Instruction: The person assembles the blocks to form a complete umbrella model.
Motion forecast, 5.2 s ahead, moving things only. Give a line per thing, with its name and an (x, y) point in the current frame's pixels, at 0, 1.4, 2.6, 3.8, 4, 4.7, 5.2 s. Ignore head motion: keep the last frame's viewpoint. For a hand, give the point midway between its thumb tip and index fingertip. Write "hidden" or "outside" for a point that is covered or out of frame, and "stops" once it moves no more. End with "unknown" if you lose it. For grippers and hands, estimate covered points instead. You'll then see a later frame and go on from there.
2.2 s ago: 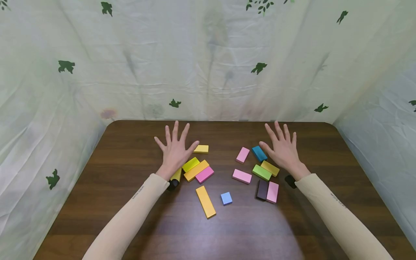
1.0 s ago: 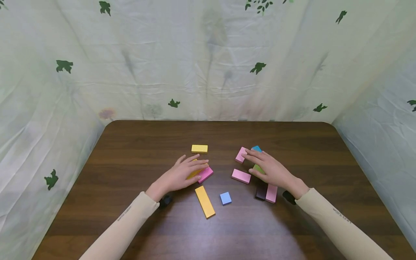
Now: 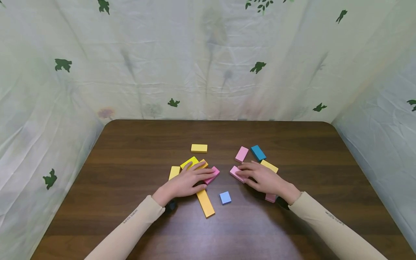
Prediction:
dark pink block: (213, 175) (222, 180) (225, 181) (225, 181) (225, 181) (228, 185) (231, 185)
long orange block: (205, 202) (205, 202) (208, 207) (183, 212) (188, 209) stops
small light blue square block: (225, 198) (225, 198) (219, 203) (198, 208) stops
left hand: (204, 179) (211, 184) (209, 202) (204, 193) (210, 190) (215, 195) (218, 194)

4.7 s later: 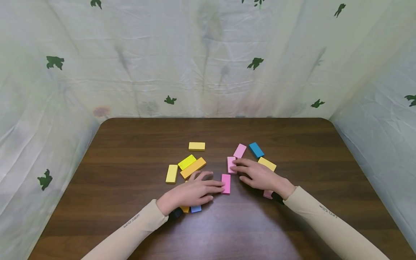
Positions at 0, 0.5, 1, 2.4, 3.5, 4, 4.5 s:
light pink block: (240, 151) (240, 151) (240, 151) (239, 150) (229, 151) stops
left hand: (212, 193) (216, 193) (218, 192) (218, 181) stops
right hand: (230, 173) (229, 174) (228, 173) (236, 161) (228, 160) stops

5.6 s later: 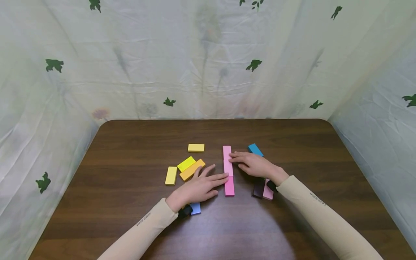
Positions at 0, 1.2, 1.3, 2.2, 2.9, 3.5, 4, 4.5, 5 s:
long orange block: (192, 170) (192, 170) (192, 170) (192, 170) (194, 169) (198, 169) (199, 169) (202, 170) (207, 162)

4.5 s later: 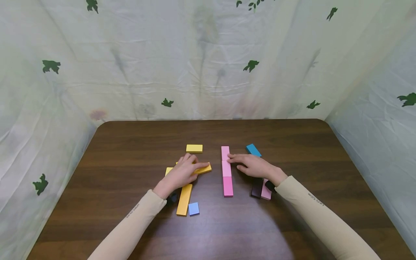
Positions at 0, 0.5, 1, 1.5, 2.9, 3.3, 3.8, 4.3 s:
long orange block: (200, 170) (205, 162) (208, 152) (214, 145) (221, 143) (221, 144) (223, 143) (230, 143)
left hand: (197, 169) (201, 162) (203, 152) (209, 145) (217, 142) (208, 144) (207, 145) (213, 144)

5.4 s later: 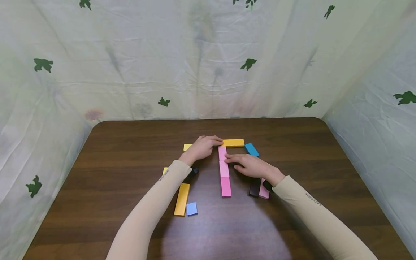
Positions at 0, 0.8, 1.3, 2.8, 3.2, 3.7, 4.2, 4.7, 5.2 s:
long orange block: (182, 199) (182, 199) (182, 199) (182, 199) (182, 200) (183, 205) (186, 188) (193, 164) (203, 145)
left hand: (211, 144) (205, 145) (195, 153) (177, 197) (177, 197) (177, 202) (179, 189) (187, 165) (196, 145)

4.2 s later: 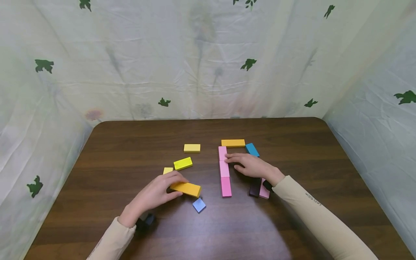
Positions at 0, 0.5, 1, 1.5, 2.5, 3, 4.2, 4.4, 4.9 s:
long orange block: (186, 188) (194, 164) (203, 145) (207, 139) (210, 139) (210, 140) (210, 143) stops
left hand: (180, 189) (187, 165) (196, 146) (200, 140) (205, 139) (205, 139) (203, 144) stops

